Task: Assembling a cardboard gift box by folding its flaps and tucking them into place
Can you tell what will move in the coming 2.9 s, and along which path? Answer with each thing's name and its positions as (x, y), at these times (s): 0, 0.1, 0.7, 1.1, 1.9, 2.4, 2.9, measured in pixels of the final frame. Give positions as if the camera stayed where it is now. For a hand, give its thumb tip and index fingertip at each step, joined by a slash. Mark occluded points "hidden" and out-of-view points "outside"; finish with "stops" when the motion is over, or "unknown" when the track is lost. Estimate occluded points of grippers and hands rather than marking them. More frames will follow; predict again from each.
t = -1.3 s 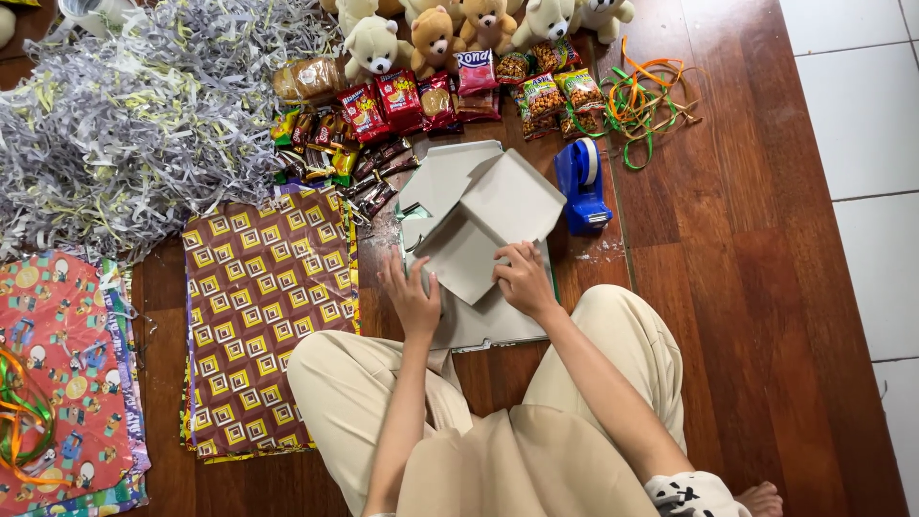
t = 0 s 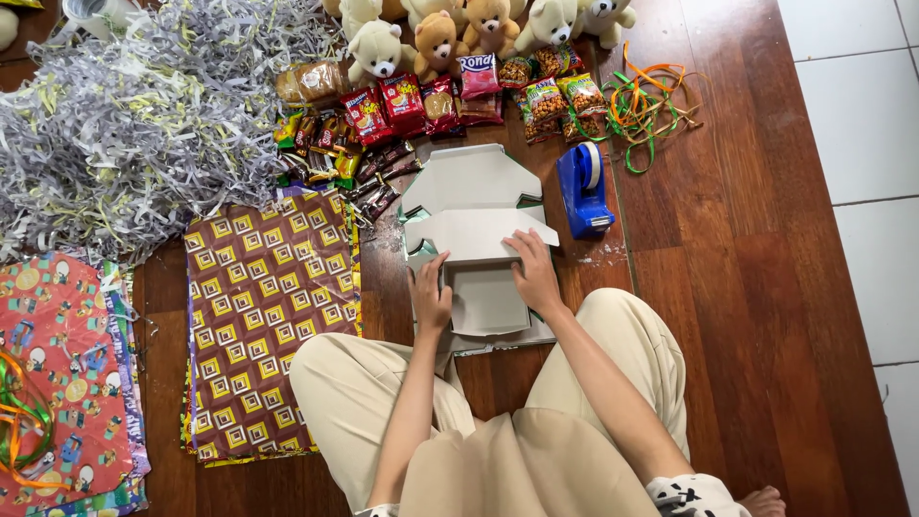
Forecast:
gray cardboard gift box: (484, 270) (481, 268) (479, 262) (477, 261) (474, 265) (471, 263) (476, 252)
left hand: (446, 293)/(449, 252) (444, 293)/(446, 253) (443, 274)/(434, 245) (438, 285)/(433, 250) (431, 284)/(429, 249) (421, 282)/(422, 251) (443, 267)/(431, 237)
right hand: (515, 265)/(503, 239) (516, 259)/(518, 233) (518, 249)/(517, 231) (518, 250)/(522, 228) (520, 277)/(492, 242) (513, 265)/(501, 235) (515, 254)/(508, 227)

